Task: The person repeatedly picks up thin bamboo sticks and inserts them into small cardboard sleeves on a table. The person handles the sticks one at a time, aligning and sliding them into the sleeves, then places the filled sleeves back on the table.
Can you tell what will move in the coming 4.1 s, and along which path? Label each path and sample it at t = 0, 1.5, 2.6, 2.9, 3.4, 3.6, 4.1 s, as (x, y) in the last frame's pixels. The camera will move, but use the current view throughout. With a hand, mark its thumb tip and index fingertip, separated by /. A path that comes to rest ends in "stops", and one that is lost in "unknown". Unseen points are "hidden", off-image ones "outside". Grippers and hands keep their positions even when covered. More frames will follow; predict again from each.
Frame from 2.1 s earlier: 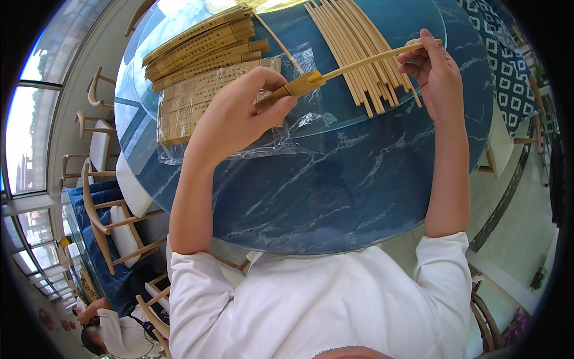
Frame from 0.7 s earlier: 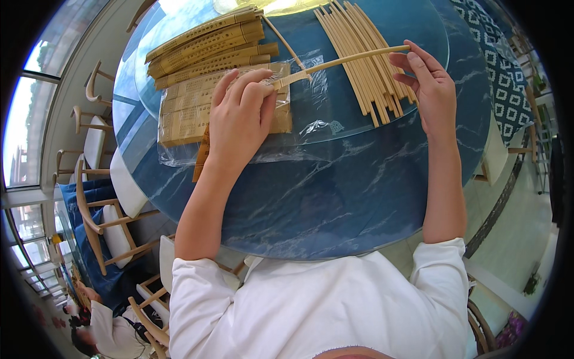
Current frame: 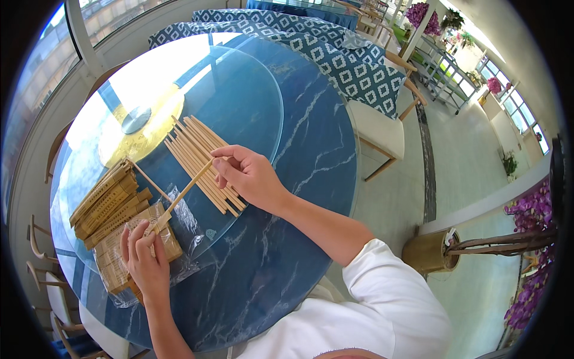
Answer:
brown printed paper sleeve: (145, 239) (144, 248) (146, 251) (146, 252) (148, 258) (156, 256) (157, 257)
thin bamboo stick: (182, 195) (176, 208) (183, 203) (182, 206) (179, 223) (169, 242) (168, 244)
left hand: (153, 236)/(149, 241) (157, 236)/(154, 240) (166, 233)/(161, 237) (166, 234)/(161, 238) (172, 238)/(168, 246) (181, 240)/(177, 246) (181, 239)/(178, 245)
right hand: (215, 163)/(212, 156) (214, 169)/(215, 166) (216, 171)/(213, 168) (216, 173)/(214, 169) (213, 195)/(210, 190) (210, 212)/(203, 208) (206, 217)/(201, 212)

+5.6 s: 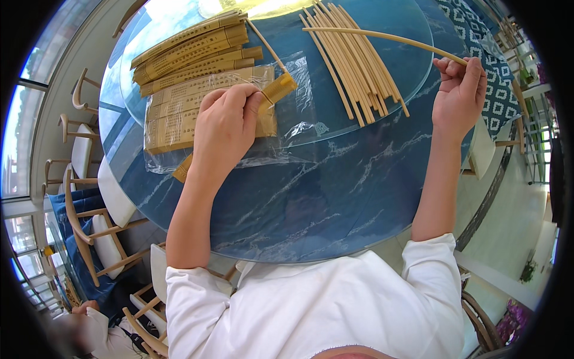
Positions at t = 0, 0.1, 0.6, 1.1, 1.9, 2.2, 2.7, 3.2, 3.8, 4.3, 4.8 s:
brown printed paper sleeve: (235, 117) (235, 117) (236, 122) (239, 121) (235, 117) (236, 116) (235, 125) (239, 127) (245, 125) (247, 127) (247, 136)
thin bamboo stick: (395, 38) (385, 60) (390, 66) (358, 74) (298, 96) (291, 101) (289, 107) (288, 109) hidden hidden hidden
left hand: (258, 96)/(254, 93) (259, 96)/(255, 93) (264, 99)/(260, 97) (269, 102)/(263, 101) (270, 103)/(265, 104) (272, 105)/(267, 105) (279, 116)/(280, 110) (283, 119)/(285, 116) (286, 118)/(286, 116) (286, 119)/(287, 119) (301, 127)/(303, 121)
right hand: (475, 62)/(463, 61) (473, 62)/(459, 62) (465, 56)/(453, 57) (434, 48)/(420, 59) (352, 82)/(358, 70) (341, 96)/(341, 83) (347, 95)/(349, 89) (341, 97)/(343, 95) (327, 111)/(322, 102) (326, 111)/(322, 101) (318, 122)/(313, 113)

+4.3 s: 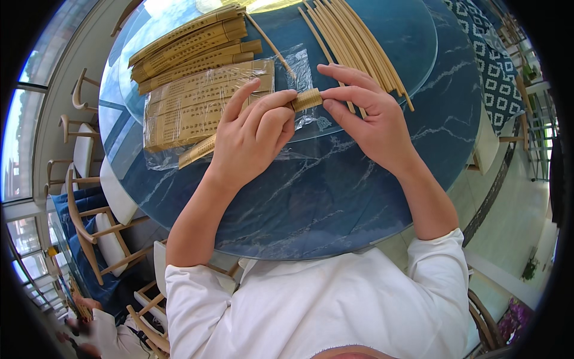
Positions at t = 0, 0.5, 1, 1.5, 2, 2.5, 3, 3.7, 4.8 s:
brown printed paper sleeve: (246, 123) (246, 132) (244, 79) (193, 56) (195, 59) (191, 66) stops
brown printed paper sleeve: hidden hidden hidden hidden hidden hidden hidden (210, 89) (229, 46)
clear plastic bag of paper sleeves: (218, 109) (218, 109) (218, 109) (218, 109) (218, 109) (218, 109) (211, 114) (208, 115) (217, 113)
left hand: (286, 114)/(287, 114) (303, 122)/(304, 115) (236, 86)/(246, 63) (194, 67)/(190, 44) (193, 72)/(196, 47) (238, 82)/(244, 66) (225, 85)/(234, 69) (225, 83)/(232, 67) (231, 76)/(217, 37)
right hand: (328, 105)/(323, 95) (319, 117)/(314, 108) (335, 90)/(330, 79) (337, 90)/(335, 83) (331, 97)/(328, 90) (287, 95)/(287, 85) (273, 89)/(274, 77) (270, 82)/(273, 78) (315, 17)/(313, 11)

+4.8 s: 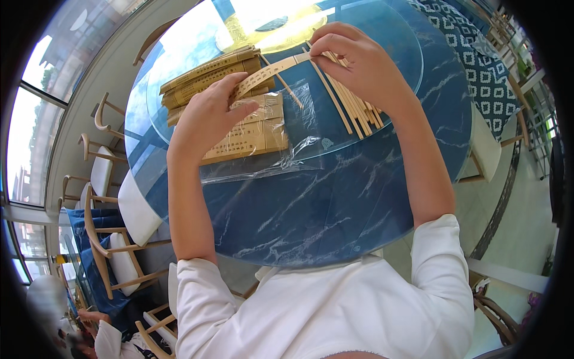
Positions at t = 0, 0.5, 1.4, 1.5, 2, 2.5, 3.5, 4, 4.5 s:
brown printed paper sleeve: (251, 82) (250, 126) (254, 112) (255, 111) (258, 111) (261, 113) stops
thin bamboo stick: hidden hidden (378, 53) (382, 75) (375, 71) (378, 75) (382, 73) (380, 77) (382, 82)
left hand: (252, 107)/(239, 74) (301, 92)/(299, 83) (287, 86)/(291, 86) (289, 87)/(293, 87) (296, 95)/(298, 90) (299, 98)/(302, 93) (294, 99)/(292, 94) (297, 100)/(296, 94) (297, 99)/(299, 96)
right hand: (314, 58)/(312, 53) (337, 104)/(346, 98) (441, 64)/(429, 57) (447, 64)/(430, 58) (444, 67)/(425, 60) (447, 68)/(428, 62) (453, 72)/(434, 66) (453, 77)/(430, 71) (455, 79)/(431, 76)

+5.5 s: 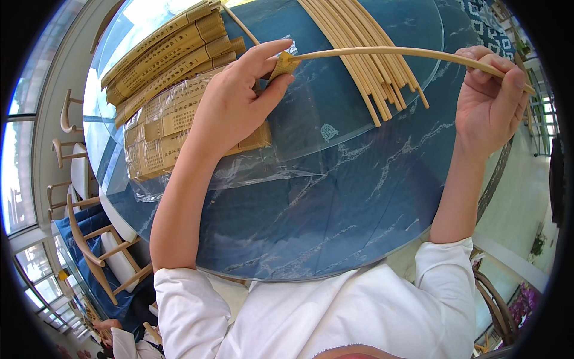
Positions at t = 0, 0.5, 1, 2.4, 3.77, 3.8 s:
left hand: (282, 80)/(285, 44) (284, 80)/(288, 45) (289, 77)/(298, 52) (280, 81)/(287, 52) (282, 78)/(284, 45) (283, 77)/(285, 45)
right hand: (515, 79)/(488, 62) (517, 80)/(486, 62) (511, 66)/(487, 56) (527, 99)/(489, 68) (523, 94)/(496, 73) (522, 93)/(496, 72)

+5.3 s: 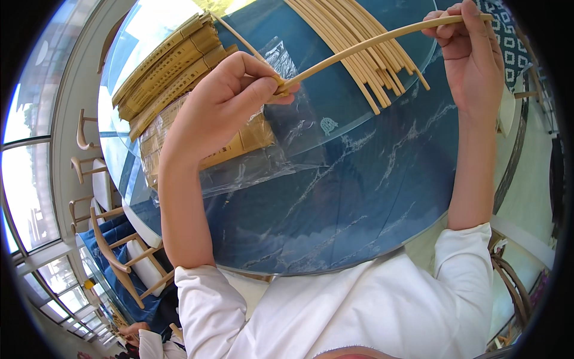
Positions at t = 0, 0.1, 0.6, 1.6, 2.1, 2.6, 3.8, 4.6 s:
brown printed paper sleeve: (224, 117) (222, 117) (223, 115) (222, 114) (220, 111) (223, 108) (223, 132) (267, 58)
thin bamboo stick: (386, 37) (383, 35) (388, 42) (357, 46) (304, 57) (303, 55) (268, 108) (296, 41)
left hand: (267, 80)/(271, 82) (268, 79)/(271, 81) (276, 94)/(286, 75) (277, 92)/(292, 52) (280, 75)/(274, 65) (285, 70)/(276, 69) (323, 98)/(315, 89) (207, 105)/(206, 97)
right hand: (479, 7)/(456, 12) (475, 7)/(455, 12) (474, 14)/(454, 14) (428, 8)/(409, 12) (404, 17)/(388, 18) (387, 22)/(377, 24) (369, 70)/(361, 58) (412, 12)/(396, 7)

